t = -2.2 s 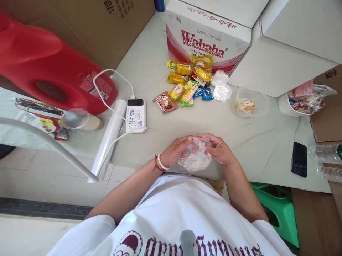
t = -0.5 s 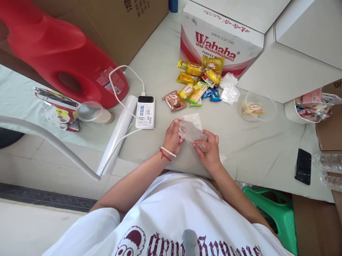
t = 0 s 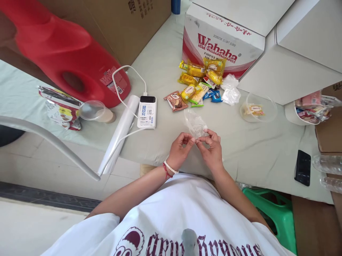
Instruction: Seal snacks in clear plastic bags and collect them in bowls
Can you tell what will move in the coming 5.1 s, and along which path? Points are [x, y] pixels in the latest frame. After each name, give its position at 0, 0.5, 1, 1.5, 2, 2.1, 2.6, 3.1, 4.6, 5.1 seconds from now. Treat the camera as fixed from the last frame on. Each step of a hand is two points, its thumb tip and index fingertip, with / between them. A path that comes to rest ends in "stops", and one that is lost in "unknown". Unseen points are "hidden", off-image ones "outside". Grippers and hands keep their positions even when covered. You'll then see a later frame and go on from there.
clear plastic bag: [196, 126] [201, 130] [199, 140] [203, 143] [206, 142] [205, 145] [203, 143] [210, 146] [204, 144] [204, 144]
green and yellow cracker packets: [199, 94] [199, 94] [199, 94] [199, 94] [199, 94] [199, 94] [199, 94] [199, 94] [197, 94] [196, 100]
left hand: [195, 139]/[192, 142] [194, 131]/[194, 137] [189, 128]/[187, 135] [187, 125]/[183, 132] [181, 124]/[177, 129] [180, 125]/[175, 129] [184, 142]/[186, 139] [194, 137]/[195, 126] [192, 144]/[193, 132] [191, 143]/[193, 130]
right hand: [197, 140]/[196, 140] [201, 138]/[201, 137] [209, 134]/[207, 136] [224, 138]/[224, 142] [235, 139]/[235, 141] [238, 140]/[238, 141] [225, 137]/[226, 141] [221, 148]/[227, 137] [200, 92]/[203, 97] [196, 97]/[200, 97]

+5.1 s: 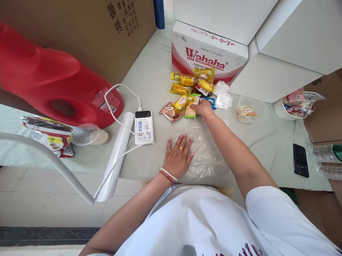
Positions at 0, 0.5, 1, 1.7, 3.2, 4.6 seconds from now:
clear plastic bag: [206, 156] [206, 156] [206, 156] [206, 156] [195, 142] [207, 138]
green and yellow cracker packets: [191, 109] [207, 138] [204, 145] [204, 143] [199, 143] [207, 138]
left hand: [193, 153]/[192, 139] [193, 149]/[190, 137] [186, 147]/[186, 135] [181, 165]/[186, 151] [183, 135]/[181, 134] [207, 145]/[207, 139]
right hand: [191, 106]/[195, 105] [212, 146]/[210, 138] [207, 151]/[204, 139] [214, 167]/[212, 155] [209, 147]/[202, 147] [212, 141]/[207, 140]

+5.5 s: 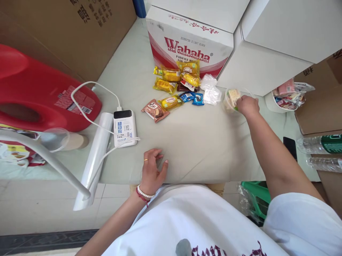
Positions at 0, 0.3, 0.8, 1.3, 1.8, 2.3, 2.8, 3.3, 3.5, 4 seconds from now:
clear plastic bag: [228, 108] [237, 101] stops
green and yellow cracker packets: [228, 108] [237, 101] stops
clear plastic bag: hidden hidden [211, 95] [203, 122] [212, 116] [206, 138] [206, 147] [197, 159] [197, 157] [202, 150]
left hand: [166, 161]/[163, 152] [166, 161]/[165, 154] [164, 162]/[166, 159] [185, 146]/[184, 144] [189, 147]/[192, 146] [203, 143]/[201, 141] [193, 141]/[189, 149] [192, 137]/[184, 149] [183, 132]/[178, 142] [197, 162]/[199, 163]

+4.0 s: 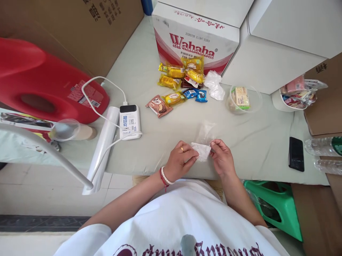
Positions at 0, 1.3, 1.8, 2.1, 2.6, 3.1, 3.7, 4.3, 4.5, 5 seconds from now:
clear plastic bag: [203, 145] [193, 143] [189, 141] [191, 143] [194, 148] [194, 148] [200, 145] [203, 145] [202, 144] [196, 146]
left hand: [198, 157]/[200, 158] [176, 145]/[173, 143] [168, 139]/[168, 140] [176, 154]/[176, 134] [182, 129]/[181, 134] [178, 137]/[177, 141] [175, 149]/[179, 146] [183, 130]/[180, 119] [182, 131]/[175, 119] [182, 149]/[185, 136]
right hand: [212, 142]/[213, 144] [195, 152]/[197, 155] [200, 152]/[203, 157] [202, 152]/[205, 157] [211, 157]/[213, 161] [206, 133]/[207, 132] [225, 129]/[226, 131] [226, 128]/[226, 131] [227, 127]/[229, 126] [192, 92]/[202, 93]

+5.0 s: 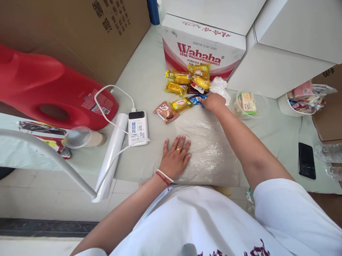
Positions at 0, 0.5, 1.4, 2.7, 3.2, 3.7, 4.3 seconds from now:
clear plastic bag: [207, 151] [207, 151] [207, 151] [207, 151] [207, 151] [207, 151] [200, 146]
blue cookie packets: [199, 100] [216, 107] [227, 105] [198, 143] [198, 145] [201, 149] [201, 149]
left hand: [189, 154]/[191, 142] [189, 154]/[191, 142] [191, 155]/[191, 142] [184, 153]/[185, 141] [183, 153]/[184, 141] [177, 166]/[186, 155] [173, 155]/[175, 157]
right hand: [198, 97]/[208, 98] [218, 105]/[231, 103] [225, 113]/[226, 103] [202, 149]/[196, 136] [198, 151]/[193, 140] [206, 166]/[203, 149] [225, 159]/[219, 158]

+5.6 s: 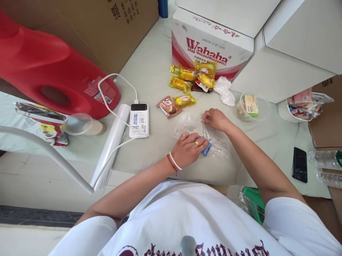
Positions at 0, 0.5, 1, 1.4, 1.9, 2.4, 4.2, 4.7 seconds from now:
clear plastic bag: [205, 139] [196, 138] [198, 140] [197, 141] [206, 139] [206, 142] [256, 104] [256, 105]
blue cookie packets: [205, 147] [201, 148] [193, 140] [194, 141] [201, 139] [203, 143] [256, 104] [256, 105]
left hand: [199, 146]/[207, 142] [198, 140]/[197, 141] [189, 130]/[191, 113] [178, 138]/[180, 136] [192, 139]/[195, 142] [199, 137]/[198, 134] [174, 161]/[177, 159] [172, 163]/[178, 159]
right hand: [204, 120]/[204, 121] [199, 141]/[198, 143] [198, 147]/[194, 148] [197, 148]/[190, 141] [196, 151]/[190, 148] [217, 143]/[220, 139] [262, 108]/[266, 107] [225, 101]/[225, 102]

